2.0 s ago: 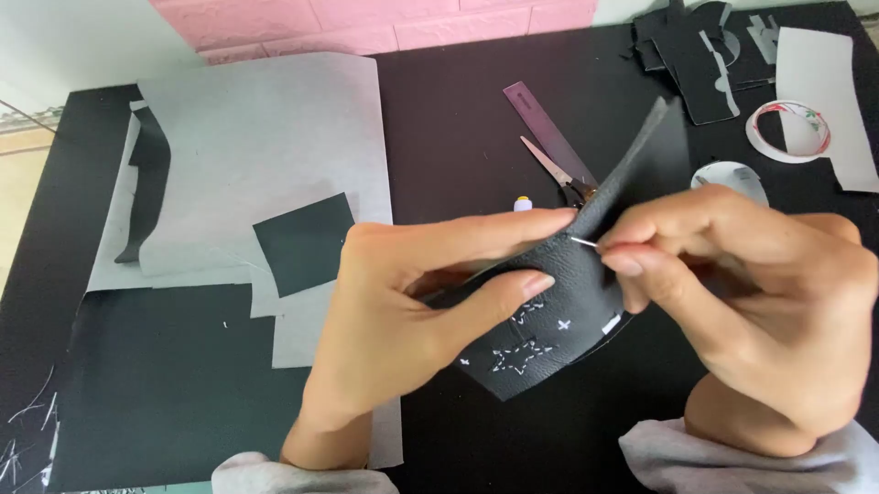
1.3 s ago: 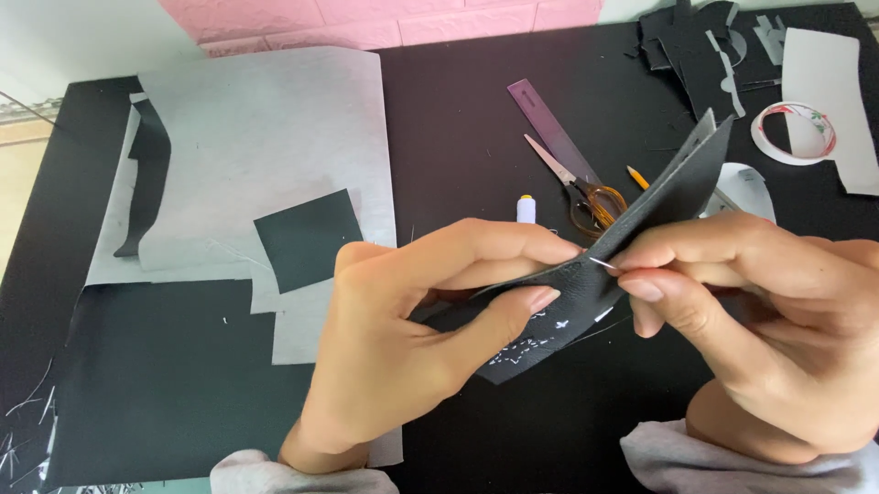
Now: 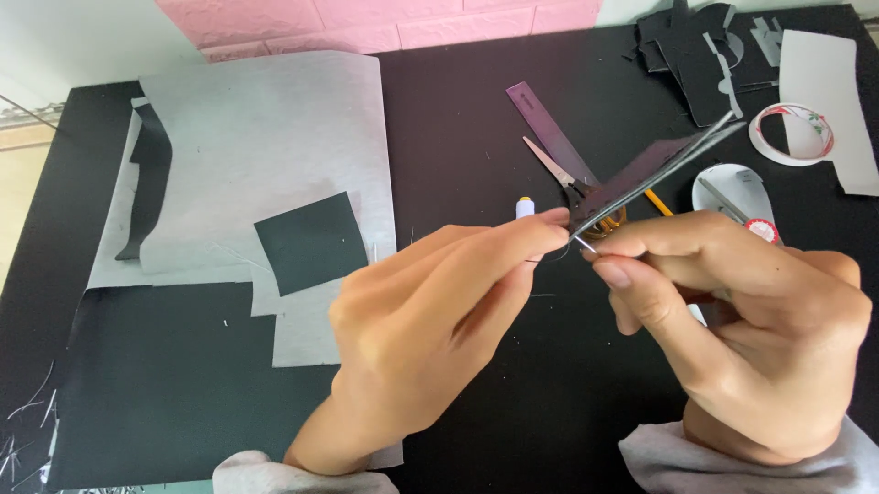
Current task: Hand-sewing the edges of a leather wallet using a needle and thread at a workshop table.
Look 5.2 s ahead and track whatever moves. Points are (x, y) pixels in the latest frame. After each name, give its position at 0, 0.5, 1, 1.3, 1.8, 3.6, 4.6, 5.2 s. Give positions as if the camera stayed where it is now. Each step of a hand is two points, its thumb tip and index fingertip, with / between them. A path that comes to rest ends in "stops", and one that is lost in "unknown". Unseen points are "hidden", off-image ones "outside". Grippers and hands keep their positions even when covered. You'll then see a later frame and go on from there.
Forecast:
black leather wallet with stitched stars: (597, 209) (621, 190) (638, 176) (577, 179) (556, 219) (559, 286) (565, 226) (592, 241)
sewing needle with black thread: (585, 244) (580, 246) (581, 249) (581, 220) (582, 176) hidden hidden (654, 212)
left hand: (499, 232)/(549, 247) (553, 285)/(563, 259) (552, 279)/(573, 270) (541, 226)/(539, 237) (572, 270)/(586, 193) (521, 248)/(545, 239) (544, 189)/(561, 138) (561, 217)/(556, 163)
right hand: (612, 248)/(608, 247) (613, 245)/(621, 271) (607, 261)/(617, 270) (677, 235)/(679, 201) (588, 181)/(582, 200) (802, 66)/(793, 97) (642, 162)/(632, 166) (680, 205)/(668, 214)

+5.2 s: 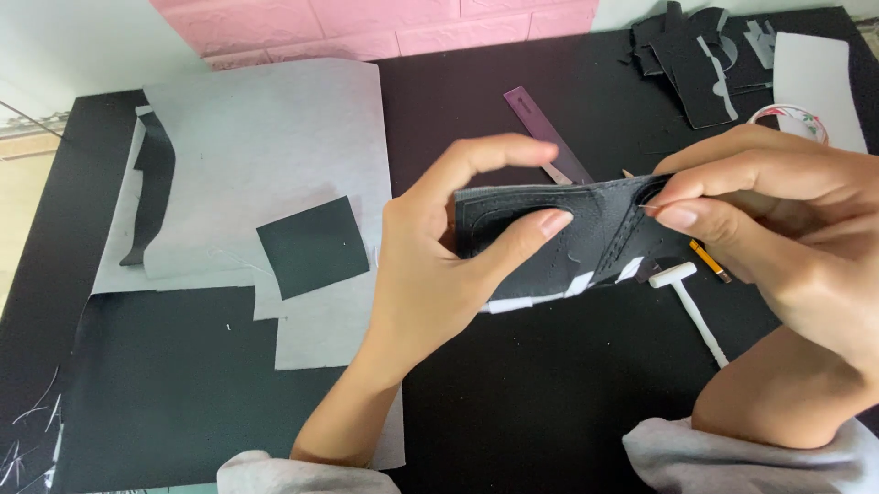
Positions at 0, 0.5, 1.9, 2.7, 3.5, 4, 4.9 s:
black leather wallet with stitched stars: (584, 236) (576, 259) (584, 258) (603, 197) (582, 203) (591, 201) (603, 267)
sewing needle with black thread: (646, 209) (644, 216) (620, 248) (603, 243) (574, 221) (564, 186) (610, 190)
left hand: (554, 213)/(549, 161) (551, 233)/(544, 202) (566, 264)/(572, 233) (534, 257)/(568, 249) (549, 259)/(546, 242) (543, 229)/(548, 228) (551, 234)/(571, 251)
right hand: (671, 201)/(660, 211) (675, 234)/(666, 217) (665, 256)/(634, 253) (628, 244)/(629, 254) (598, 242)/(596, 243) (618, 224)/(589, 245) (603, 216)/(598, 226)

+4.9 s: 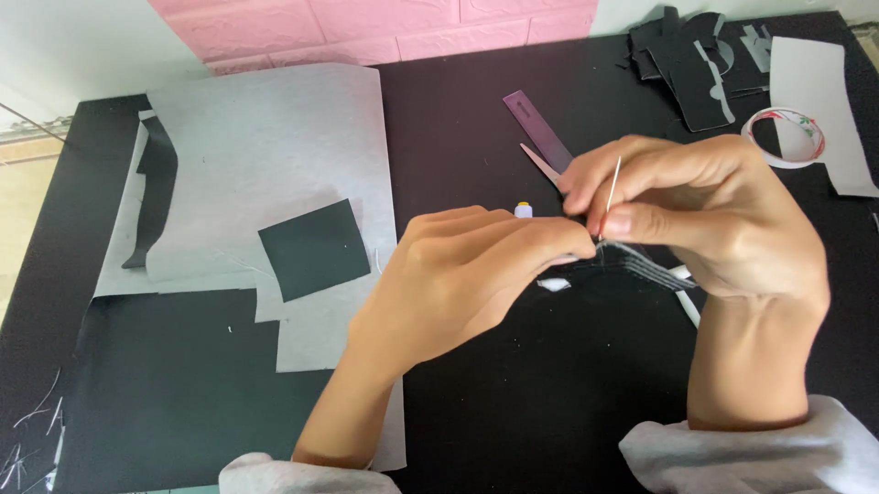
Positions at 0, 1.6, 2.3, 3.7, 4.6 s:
black leather wallet with stitched stars: (604, 268) (614, 310) (559, 285) (582, 285) (582, 286)
sewing needle with black thread: (611, 192) hidden hidden (605, 257) (606, 263)
left hand: (553, 236)/(573, 252) (569, 280)/(569, 261) (560, 284)/(578, 213) (552, 271)/(559, 252) (554, 278)/(556, 261)

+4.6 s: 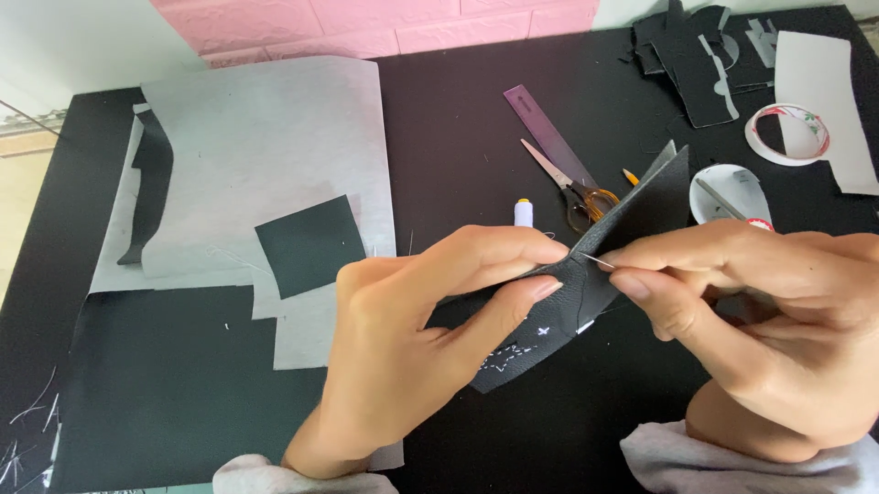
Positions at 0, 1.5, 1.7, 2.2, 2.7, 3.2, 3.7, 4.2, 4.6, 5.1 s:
black leather wallet with stitched stars: (577, 288) (601, 184) (583, 173) (581, 256) (601, 257) (576, 241) (568, 296) (565, 304) (554, 316) (578, 347)
sewing needle with black thread: (602, 263) (556, 213) (544, 190) (583, 204) (588, 206) (565, 192) hidden hidden hidden hidden
left hand: (548, 280)/(551, 263) (535, 237)/(539, 227) (530, 207)/(533, 219) (519, 213)/(530, 255) (512, 222)/(545, 248) (472, 221)/(527, 227) (536, 266)/(556, 277) (536, 271)/(551, 274) (539, 277)/(552, 271) (562, 299)/(562, 337)
right hand: (632, 267)/(618, 264) (590, 230)/(585, 256) (604, 219)/(603, 224) (580, 225)/(580, 224) (584, 227)/(588, 233) (566, 178)/(555, 199) (794, 42)/(787, 36) outside/(862, 114) (868, 84)/(870, 109) (661, 220)/(650, 225)

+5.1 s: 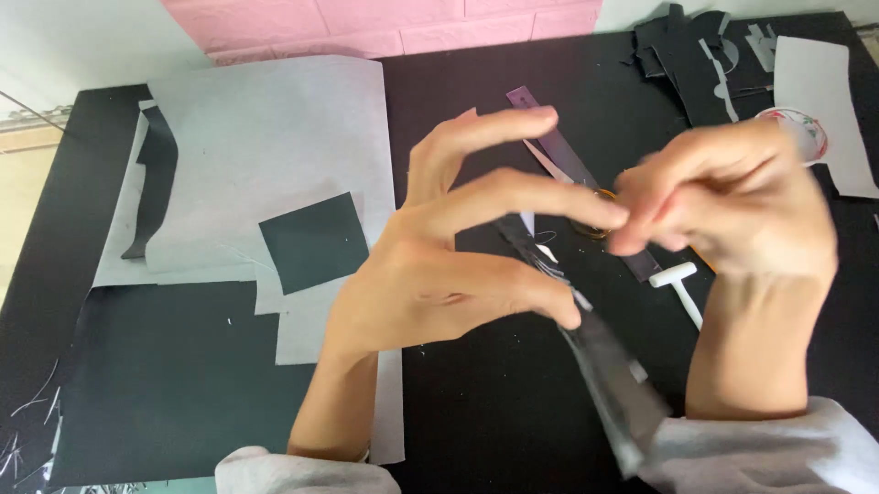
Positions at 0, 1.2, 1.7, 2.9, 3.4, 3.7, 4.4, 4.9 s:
black leather wallet with stitched stars: (584, 329) (595, 175) (619, 196) (604, 260) (604, 275) (607, 270) (625, 210) (619, 190)
sewing needle with black thread: hidden (690, 151) (727, 170) (653, 228) (633, 263) (636, 264) (625, 251) (613, 238)
left hand: (569, 282)/(568, 321) (516, 177)/(534, 125) (535, 199)/(533, 163) (568, 250)/(559, 220) (583, 280)/(580, 254) (590, 280)/(587, 256) (575, 256)/(588, 248) (577, 261)/(588, 239)
right hand: (665, 209)/(653, 215) (700, 149)/(698, 158) (735, 168)/(727, 176) (686, 241)/(683, 227) (680, 289)/(663, 257) (678, 285)/(655, 257) (664, 246)/(653, 255) (635, 231)/(633, 247)

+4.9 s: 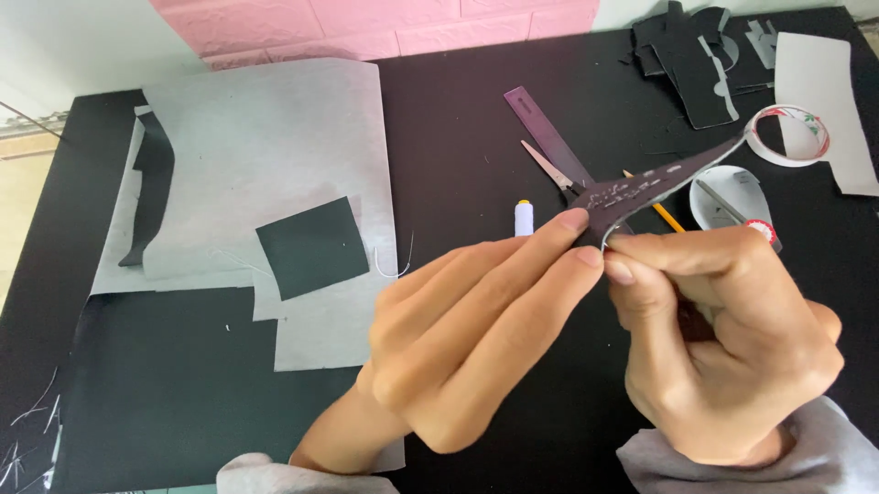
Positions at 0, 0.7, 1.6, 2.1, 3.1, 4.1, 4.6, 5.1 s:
black leather wallet with stitched stars: (611, 206) (532, 247) (576, 248) (572, 225) (611, 245) (588, 222) (549, 241) (541, 265)
sewing needle with black thread: (608, 248) hidden hidden hidden (607, 274) (611, 277) hidden hidden
left hand: (568, 280)/(581, 256) (527, 382)/(577, 375) (589, 363)/(607, 344) (540, 295)/(544, 281) (556, 258)/(555, 245) (541, 278)/(574, 271) (545, 348)/(573, 348) (510, 404)/(587, 395)
right hand: (631, 242)/(629, 258) (625, 301)/(646, 317) (673, 320)/(672, 325) (598, 280)/(611, 253) (634, 293)/(603, 274) (637, 290)/(603, 290) (635, 319)/(613, 330) (648, 350)/(632, 356)

